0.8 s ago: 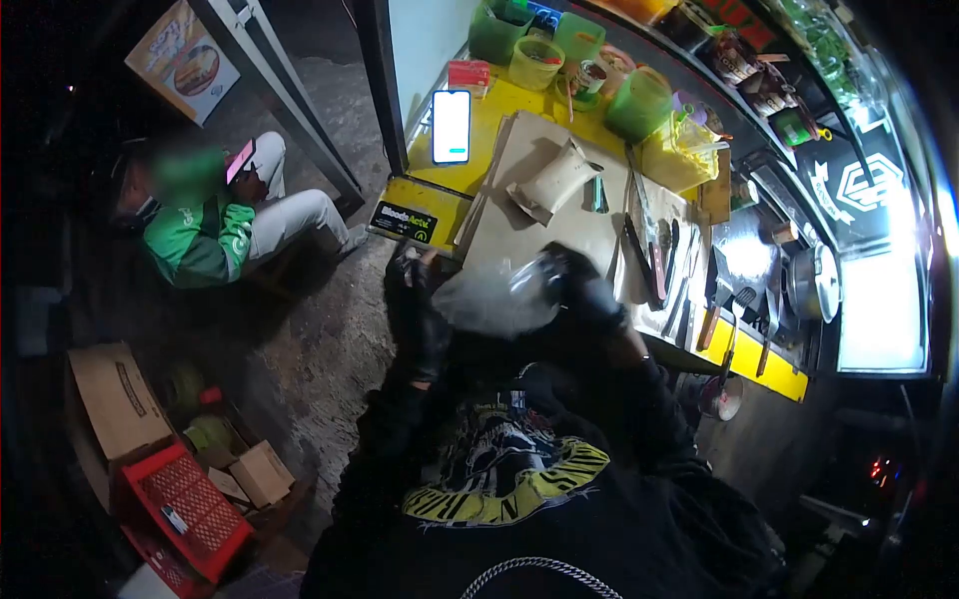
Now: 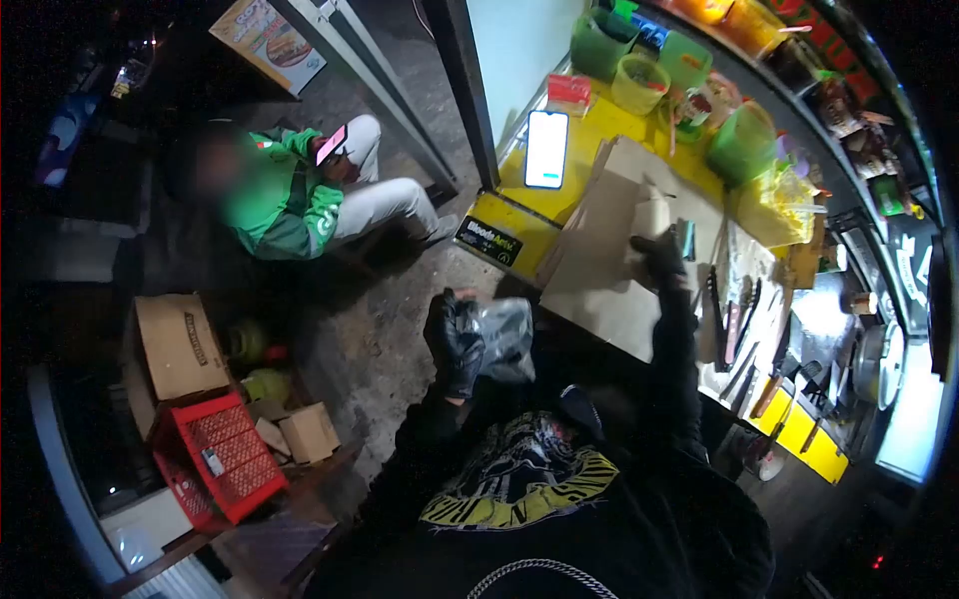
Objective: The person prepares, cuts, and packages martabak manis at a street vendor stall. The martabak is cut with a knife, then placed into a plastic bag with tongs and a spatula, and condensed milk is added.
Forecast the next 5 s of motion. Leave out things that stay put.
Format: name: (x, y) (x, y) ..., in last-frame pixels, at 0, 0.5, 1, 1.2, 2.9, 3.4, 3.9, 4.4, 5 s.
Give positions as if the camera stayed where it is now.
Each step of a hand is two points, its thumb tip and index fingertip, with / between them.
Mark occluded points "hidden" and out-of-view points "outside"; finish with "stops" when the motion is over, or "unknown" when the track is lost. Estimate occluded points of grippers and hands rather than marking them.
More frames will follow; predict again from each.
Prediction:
clear plastic bag: (499, 337) (566, 255) (460, 340) (448, 347) (307, 282) (292, 270) (259, 277) (233, 256) (214, 225)
brown paper-wrapped food packet: (649, 225) (565, 349) (462, 350) (456, 356) (321, 286) (307, 276) (279, 282) (259, 260) (252, 218)
left hand: (477, 311)/(475, 302) (511, 311)/(508, 300) (483, 411)/(482, 405) (480, 409)/(480, 403) (336, 338)/(346, 341) (326, 289)/(340, 290) (323, 298)/(338, 295) (319, 292)/(329, 277) (306, 242)/(318, 232)
right hand: (636, 242)/(659, 224) (570, 391)/(549, 330) (495, 388)/(491, 350) (470, 374)/(467, 344) (317, 323)/(307, 306) (334, 251)/(317, 235) (271, 253)/(259, 229) (247, 206)/(223, 200) (225, 208)/(218, 206)

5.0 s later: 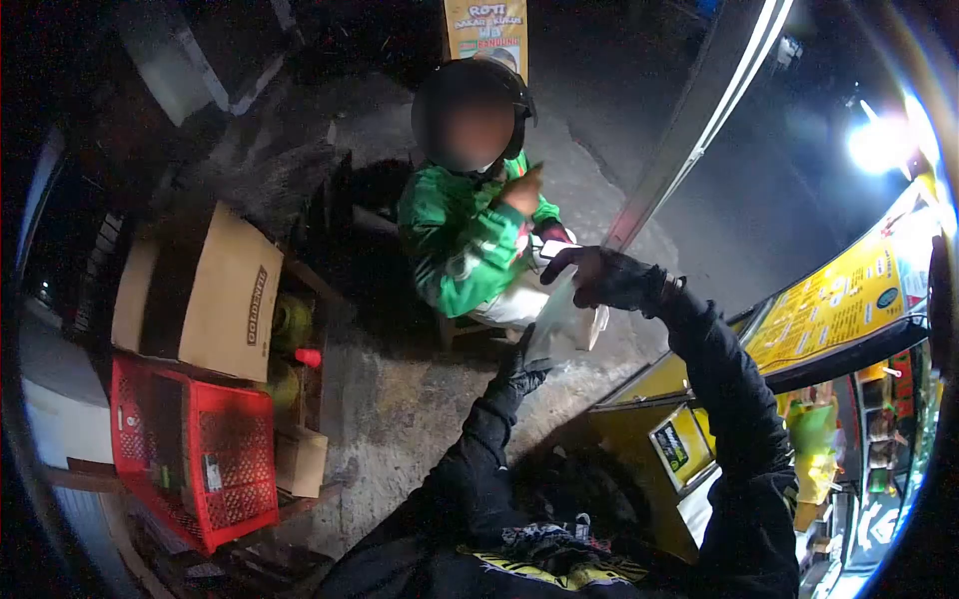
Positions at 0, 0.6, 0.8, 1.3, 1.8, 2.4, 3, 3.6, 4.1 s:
clear plastic bag: (563, 319) (541, 317) (542, 314) (554, 321) (579, 313) (649, 360) (701, 389) stops
brown paper-wrapped food packet: (569, 326) (545, 325) (546, 322) (552, 328) hidden hidden hidden hidden hidden
left hand: (523, 346)/(533, 340) (516, 346)/(528, 349) (516, 345)/(528, 347) (526, 342)/(537, 349) (552, 348)/(567, 360) (524, 362)/(541, 366) (241, 430)/(259, 420) (622, 501)/(627, 492) (678, 538)/(689, 527)
right hand: (573, 301)/(550, 279) (563, 281)/(548, 261) (558, 276)/(549, 258) (549, 270)/(545, 245) (535, 244)/(531, 225) (521, 267)/(515, 245) (527, 395)/(540, 378) (672, 468)/(680, 445) (691, 511)/(712, 487)

